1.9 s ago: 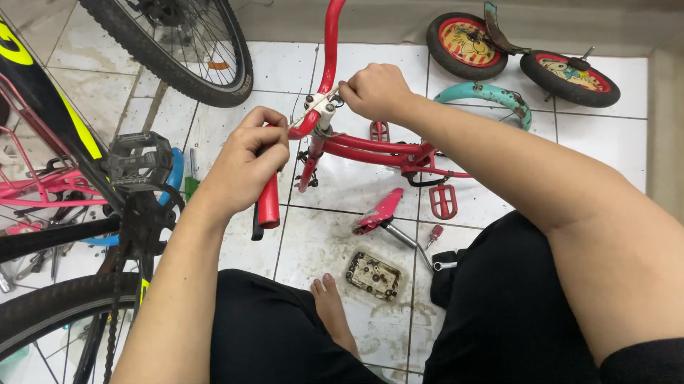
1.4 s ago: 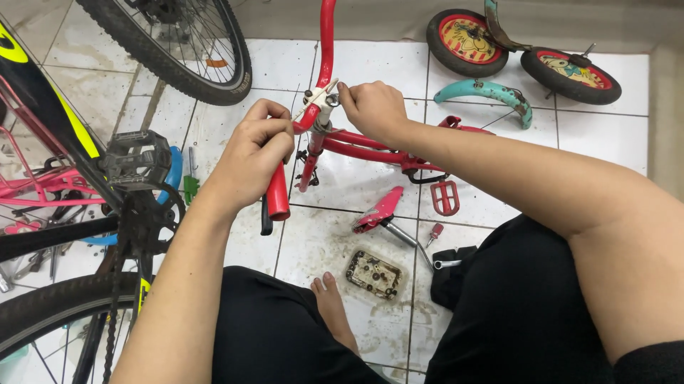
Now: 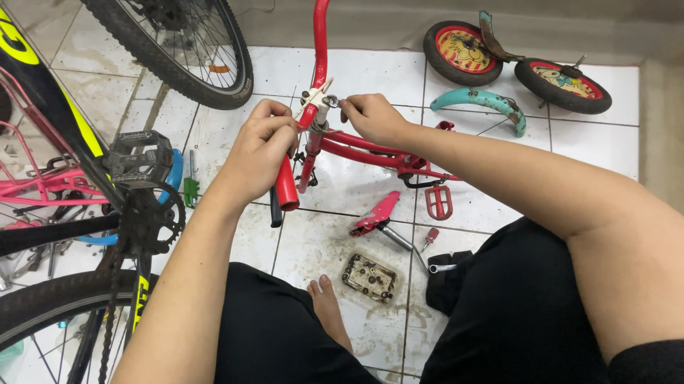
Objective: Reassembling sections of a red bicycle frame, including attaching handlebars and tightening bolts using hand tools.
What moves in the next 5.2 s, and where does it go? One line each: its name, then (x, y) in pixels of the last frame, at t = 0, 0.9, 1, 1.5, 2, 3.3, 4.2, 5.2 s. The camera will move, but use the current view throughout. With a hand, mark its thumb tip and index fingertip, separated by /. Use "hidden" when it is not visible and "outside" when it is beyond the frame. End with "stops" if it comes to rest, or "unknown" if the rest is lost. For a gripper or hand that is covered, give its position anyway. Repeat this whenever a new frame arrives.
red bicycle frame with handlebars: (317, 126) (317, 125) (317, 126) (318, 124) (318, 126) (309, 134) (312, 142) (308, 139)
silver open-end wrench: (338, 102) (345, 98) (346, 102) (341, 100) (339, 95) (352, 132) (360, 143) (343, 106)
right hand: (346, 103)/(342, 122) (352, 96)/(354, 114) (353, 101)/(353, 117) (347, 99)/(347, 113) (344, 91)/(354, 104) (357, 135)/(325, 99) (370, 144)/(361, 134) (351, 111)/(342, 100)

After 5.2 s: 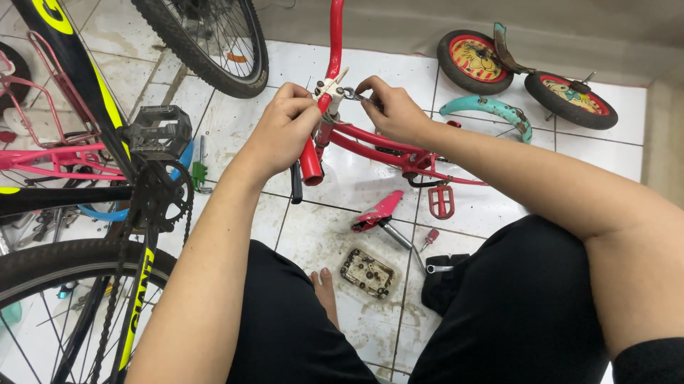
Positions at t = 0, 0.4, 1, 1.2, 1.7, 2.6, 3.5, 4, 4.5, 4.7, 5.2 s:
red bicycle frame with handlebars: (329, 119) (330, 120) (332, 109) (330, 104) (334, 111) (334, 116) (335, 118) (341, 123) (342, 123) (345, 123) (335, 122)
silver open-end wrench: (359, 97) (356, 96) (365, 67) (398, 79) (446, 96) (457, 106) (454, 112) (454, 114) (453, 120) (453, 122) (446, 118)
left hand: (319, 119)/(316, 140) (320, 120)/(317, 141) (367, 120)/(375, 123) (374, 106)/(388, 88) (305, 93)/(311, 81) (334, 115)/(325, 92) (335, 107)/(327, 99) (355, 88)/(344, 91) (354, 102)/(347, 89) (355, 103)/(346, 89) (340, 96)/(339, 81)
right hand: (367, 102)/(358, 92) (363, 103)/(355, 92) (366, 78)/(369, 98) (393, 100)/(400, 97) (438, 122)/(438, 117) (448, 134)/(450, 127) (442, 133)/(455, 126) (446, 131)/(451, 116) (445, 135)/(448, 118) (445, 135)/(447, 120) (439, 131)/(445, 115)

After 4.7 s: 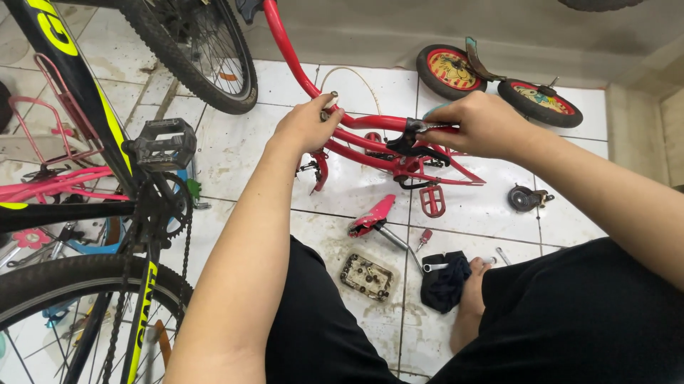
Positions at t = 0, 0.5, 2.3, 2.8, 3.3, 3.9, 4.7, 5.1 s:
red bicycle frame with handlebars: (333, 132) (325, 131) (319, 110) (317, 117) (340, 120) (334, 100) (347, 96) (348, 111)
silver open-end wrench: (434, 126) (429, 125) (425, 106) (424, 118) (427, 120) (409, 120) (431, 244) (413, 256)
dark Y-shaped socket wrench: hidden hidden (336, 212) (311, 214) (330, 70) (362, 65) (336, 58) (347, 70)
left hand: (342, 113)/(332, 100) (328, 106)/(327, 93) (261, 350)/(255, 335) (306, 226)/(307, 232) (332, 100)/(344, 118) (381, 103)/(373, 101) (347, 109)/(339, 102) (352, 117)/(345, 113)
right hand: (428, 138)/(429, 125) (422, 135)/(426, 121) (428, 123)/(424, 104) (424, 132)/(425, 115) (427, 131)/(428, 115) (405, 135)/(406, 128) (460, 255)/(455, 255) (420, 203)/(424, 206)

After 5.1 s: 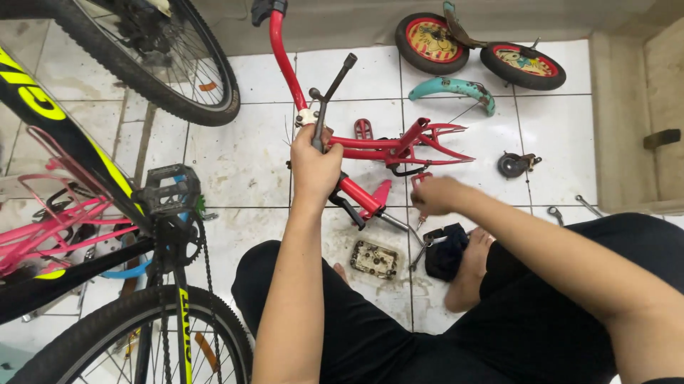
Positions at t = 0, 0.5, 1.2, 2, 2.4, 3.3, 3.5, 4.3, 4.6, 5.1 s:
red bicycle frame with handlebars: (331, 143) (314, 138) (317, 150) (307, 132) (312, 136) (309, 153) (314, 160) (322, 157) (317, 154) (314, 154)
dark Y-shaped socket wrench: (324, 100) (331, 109) (377, 91) (347, 95) (330, 99) (312, 103) (339, 107) (367, 108) (342, 105) (334, 110)
left hand: (336, 148)/(328, 147) (347, 158)/(342, 153) (311, 148)/(298, 147) (313, 144)/(306, 141) (317, 146)/(310, 138) (321, 150)/(313, 145) (318, 156)/(312, 151) (319, 152)/(312, 153) stops
right hand: (417, 208)/(422, 207) (323, 118)/(328, 100) (381, 94)/(370, 82) (350, 99)/(341, 85) (333, 102)/(324, 93) (319, 112)/(316, 102) (345, 118)/(336, 110) (378, 86)/(352, 99) (357, 88)/(332, 96) (339, 96)/(320, 108)

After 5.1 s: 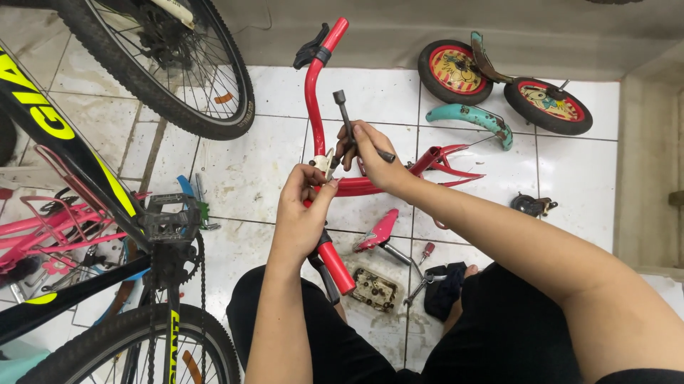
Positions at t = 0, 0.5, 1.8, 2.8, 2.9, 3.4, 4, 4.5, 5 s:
dark Y-shaped socket wrench: (352, 139) (368, 128) (360, 146) (364, 145) (362, 145) (355, 142) (345, 138) (345, 141) (344, 147)
right hand: (359, 125)/(338, 135) (376, 115)/(357, 128) (363, 147)/(355, 128) (374, 152)/(368, 136) (370, 151)/(364, 138) (364, 150)/(353, 127) (356, 144)/(344, 138) (354, 150)/(341, 143) (352, 148)/(342, 144)

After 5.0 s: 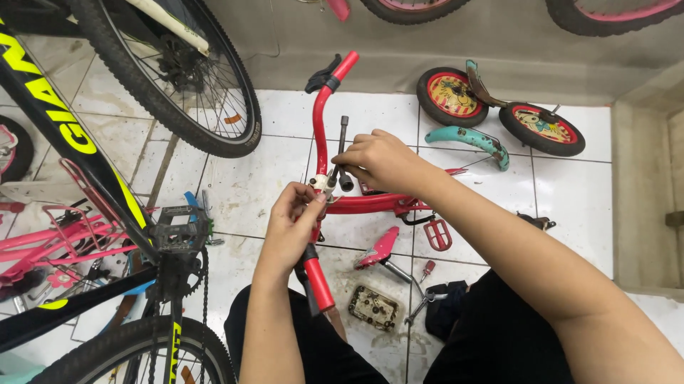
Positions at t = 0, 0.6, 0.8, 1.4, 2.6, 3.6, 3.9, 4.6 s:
red bicycle frame with handlebars: (326, 204) (317, 207) (316, 207) (315, 206) (312, 208) (318, 208) (314, 205) (323, 207)
dark Y-shaped socket wrench: (340, 165) (323, 176) (332, 168) (340, 162) (325, 158) (332, 158) (328, 163) (369, 173)
left hand: (323, 196)/(317, 201) (316, 195)/(310, 199) (321, 197)/(314, 201) (323, 200)/(315, 204) (326, 203)/(315, 208) (325, 201)/(315, 202) (322, 197)/(314, 204) (351, 230)/(332, 204)
right hand: (348, 166)/(339, 162) (332, 180)/(328, 173) (336, 172)/(332, 161) (337, 157)/(342, 163) (328, 165)/(327, 154) (329, 168)/(332, 162) (325, 171)/(326, 163) (374, 180)/(376, 167)

